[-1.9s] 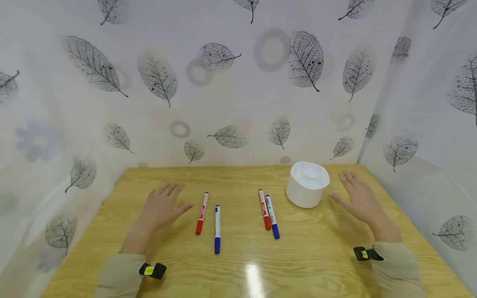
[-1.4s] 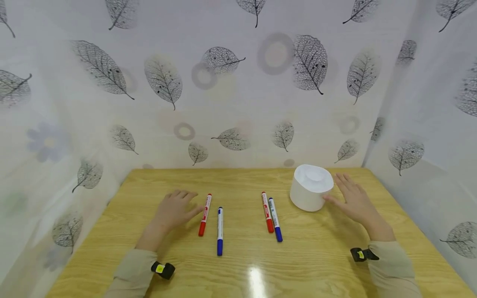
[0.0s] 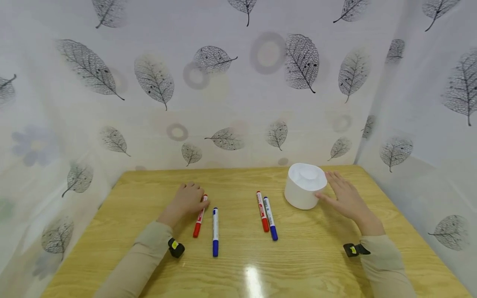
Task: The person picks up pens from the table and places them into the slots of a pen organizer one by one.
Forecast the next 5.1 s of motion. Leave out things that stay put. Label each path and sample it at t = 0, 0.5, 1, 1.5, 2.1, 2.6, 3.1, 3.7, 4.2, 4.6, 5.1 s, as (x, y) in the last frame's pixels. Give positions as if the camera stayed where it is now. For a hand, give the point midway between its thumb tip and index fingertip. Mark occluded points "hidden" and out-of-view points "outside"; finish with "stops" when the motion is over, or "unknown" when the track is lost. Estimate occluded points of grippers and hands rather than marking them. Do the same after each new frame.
white marker with red cap: (200, 216) (200, 213) (209, 207) (222, 198) (243, 183) (261, 174) (278, 164) (294, 165) (295, 173) stops
left hand: (204, 201) (208, 197) (220, 189) (232, 184) (247, 172) (263, 164) (280, 156) (295, 158) (293, 162) (287, 168) (269, 182)

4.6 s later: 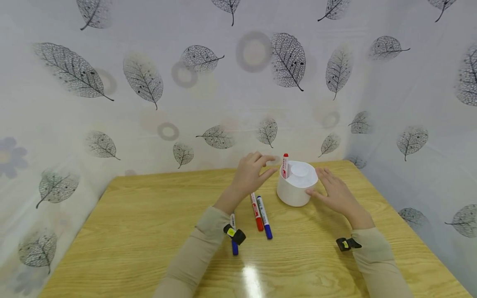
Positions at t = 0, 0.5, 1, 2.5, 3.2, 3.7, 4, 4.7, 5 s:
white marker with blue cap: (234, 229) (234, 229) (234, 229) (230, 228) (228, 225) (234, 215) (239, 210) (251, 191) (259, 183)
left hand: (276, 165) (258, 180) (242, 196) (228, 214) (235, 211) (241, 203) (246, 199) (259, 185) (267, 177)

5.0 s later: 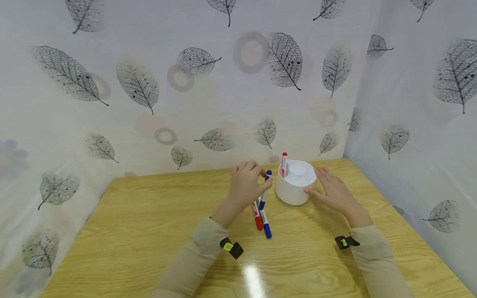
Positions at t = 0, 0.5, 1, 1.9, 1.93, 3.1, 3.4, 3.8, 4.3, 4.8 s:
white marker with blue cap: (265, 190) (280, 176) (285, 170) (289, 178) stops
left hand: (268, 179) (277, 166) (281, 163) (279, 171) (278, 171) (254, 192) (253, 199) (254, 201) stops

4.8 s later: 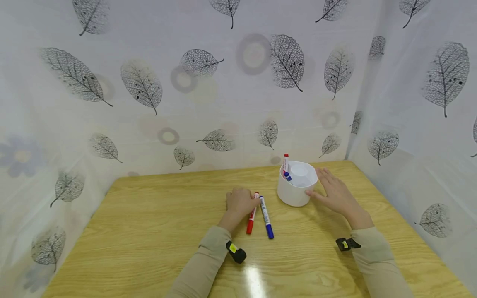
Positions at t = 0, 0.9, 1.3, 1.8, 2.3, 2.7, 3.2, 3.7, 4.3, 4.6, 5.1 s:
white marker with red cap: (253, 213) (263, 203) (268, 201) (277, 193) (289, 183) (299, 172) (305, 162) (310, 165) (317, 179) stops
left hand: (255, 204) (266, 194) (268, 192) (276, 185) (285, 174) (294, 166) (300, 156) (308, 158) (308, 164) (302, 165) (279, 171)

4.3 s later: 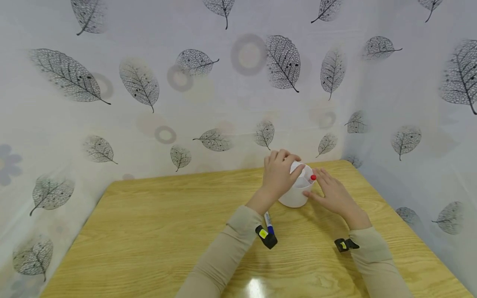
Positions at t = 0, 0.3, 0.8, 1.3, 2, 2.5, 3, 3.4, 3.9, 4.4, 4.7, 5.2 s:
white marker with blue cap: (268, 222) (268, 222) (268, 222) (268, 222) (268, 218) (263, 220) (260, 214) (263, 203) (265, 182) (267, 167) (272, 163) (283, 153)
left hand: (302, 163) (296, 164) (273, 170) (263, 186) (264, 203) (263, 207) (261, 200) (262, 188) (263, 172) (263, 160) (267, 157) (279, 146)

